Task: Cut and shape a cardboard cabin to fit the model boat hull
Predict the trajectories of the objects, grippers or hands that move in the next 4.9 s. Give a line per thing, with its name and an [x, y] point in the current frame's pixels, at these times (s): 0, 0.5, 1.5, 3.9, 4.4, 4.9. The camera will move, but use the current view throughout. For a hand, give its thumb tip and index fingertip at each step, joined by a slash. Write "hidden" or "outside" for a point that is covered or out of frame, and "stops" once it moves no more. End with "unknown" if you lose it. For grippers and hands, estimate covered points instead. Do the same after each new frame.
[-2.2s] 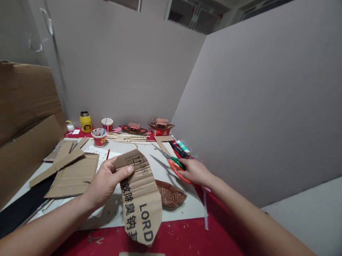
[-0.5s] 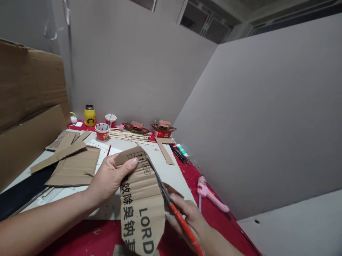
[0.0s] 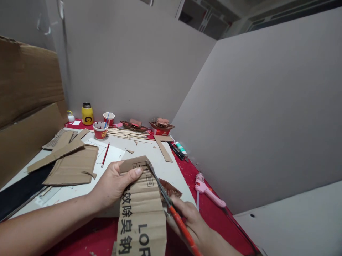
cardboard cabin piece with printed lettering: [142, 206] [140, 211] [77, 206] [114, 148] [121, 158] [125, 159]
scissors with green and orange handles: [171, 207] [169, 209] [162, 206] [164, 198] stops
left hand: [145, 169]/[145, 174] [148, 179]/[152, 184] [116, 179]/[119, 182] [130, 156]/[132, 154] [136, 164]/[135, 162] [141, 167]/[142, 162]
right hand: [164, 216]/[161, 214] [162, 219]/[164, 220] [158, 218]/[166, 220] [158, 205]/[144, 189] [158, 205]/[146, 191] [159, 204]/[150, 192]

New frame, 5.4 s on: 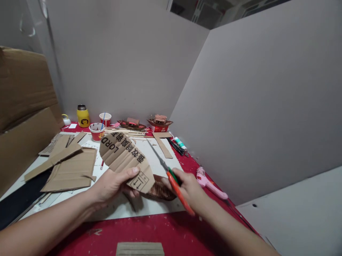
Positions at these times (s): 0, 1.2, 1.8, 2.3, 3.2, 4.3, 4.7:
cardboard cabin piece with printed lettering: [126, 159] [159, 174] [161, 175] [159, 182] [163, 184] [162, 177] [159, 177]
scissors with green and orange handles: [170, 174] [162, 156] stops
brown model boat hull: [159, 189] [159, 189] [159, 189] [163, 196] [144, 178] [163, 192] [161, 190]
left hand: [141, 168]/[141, 177] [153, 162]/[149, 153] [158, 180]/[160, 166] [149, 186]/[155, 174] [151, 195]/[161, 185] [149, 181]/[155, 172] [150, 181]/[154, 174]
right hand: [162, 178]/[167, 183] [172, 170]/[166, 168] [171, 172]/[165, 172] [167, 176]/[161, 176] [167, 178]/[160, 178] [165, 172]/[162, 173] [167, 172]/[162, 174]

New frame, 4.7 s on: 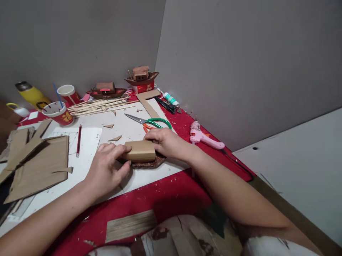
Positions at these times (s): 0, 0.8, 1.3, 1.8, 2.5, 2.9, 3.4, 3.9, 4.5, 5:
cardboard cabin piece with printed lettering: [140, 151] [141, 157] [141, 156] [141, 157] [143, 144] [132, 152] [124, 155] [119, 152] [117, 152] [110, 143]
brown model boat hull: [145, 164] [157, 161] [157, 156] [141, 167] [130, 148] [119, 155] [117, 161] [114, 159] [114, 159] [111, 160]
left hand: [128, 160]/[131, 152] [130, 161]/[133, 156] [130, 158]/[133, 154] [124, 154]/[124, 142] [106, 140]/[111, 130] [112, 145]/[112, 129] [106, 144]/[123, 139] [106, 139]/[118, 137] [118, 147]/[119, 135] [104, 138]/[117, 137]
right hand: [150, 143]/[145, 147] [153, 149]/[145, 151] [153, 167]/[140, 143] [152, 166]/[137, 145] [147, 153]/[142, 130] [133, 164]/[137, 129] [124, 175]/[131, 137] [111, 171]/[123, 135] [110, 174]/[120, 136] [130, 145]/[131, 128]

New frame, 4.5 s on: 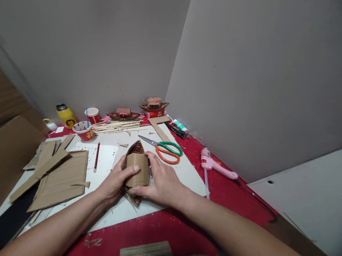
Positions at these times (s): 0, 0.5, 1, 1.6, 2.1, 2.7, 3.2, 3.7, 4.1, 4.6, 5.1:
cardboard cabin piece with printed lettering: [137, 170] [131, 161] [131, 165] [133, 167] [141, 180] [142, 180] [142, 180] [142, 177] [133, 167] [131, 166] [133, 164]
brown model boat hull: [135, 176] [132, 176] [134, 177] [133, 180] [132, 195] [132, 193] [129, 195] [132, 191] [138, 178] [142, 177] [138, 177]
left hand: [140, 165]/[138, 154] [127, 156]/[135, 156] [126, 158]/[141, 162] [128, 159]/[142, 164] [143, 173]/[145, 160] [133, 162]/[143, 162] [133, 162]/[143, 160] [145, 179]/[143, 159] [124, 163]/[144, 166] [123, 161]/[141, 163] [131, 164]/[136, 159]
right hand: [130, 192]/[140, 155] [150, 165]/[151, 149] [155, 163]/[151, 149] [153, 168]/[150, 151] [138, 206]/[143, 157] [140, 198]/[139, 159] [141, 196]/[141, 160] [140, 197]/[140, 158] [160, 165]/[161, 147] [153, 173]/[154, 152] [150, 174]/[152, 149]

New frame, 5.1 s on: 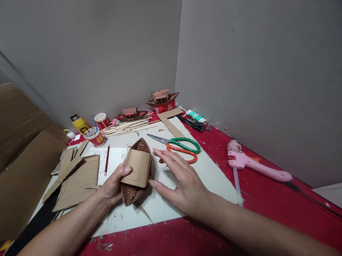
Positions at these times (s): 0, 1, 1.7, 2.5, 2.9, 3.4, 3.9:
cardboard cabin piece with printed lettering: [136, 168] [132, 160] [142, 186] [151, 187] [153, 186] [145, 169] [128, 170]
brown model boat hull: [135, 184] [128, 179] [126, 189] [133, 208] [144, 223] stops
left hand: [132, 168]/[140, 162] [126, 160]/[142, 156] [146, 196]/[147, 157] [139, 172]/[146, 162] [133, 190]/[145, 164] [133, 179]/[145, 168] [120, 160]/[129, 153]
right hand: [153, 179]/[152, 151] [152, 177]/[151, 151] [153, 175]/[150, 168] [152, 166]/[164, 173] [153, 166]/[166, 172] [157, 163]/[161, 168] [176, 152]/[172, 144]

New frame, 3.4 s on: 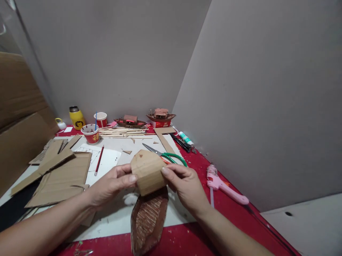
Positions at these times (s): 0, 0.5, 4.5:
cardboard cabin piece with printed lettering: [148, 173] [132, 170] [119, 176]
scissors with green and orange handles: [165, 156] [161, 157] [161, 188]
left hand: [139, 179]/[147, 172] [128, 159]/[134, 155] [122, 160]/[129, 155]
right hand: [160, 169]/[160, 175] [169, 164]/[165, 157] [149, 201]/[146, 198]

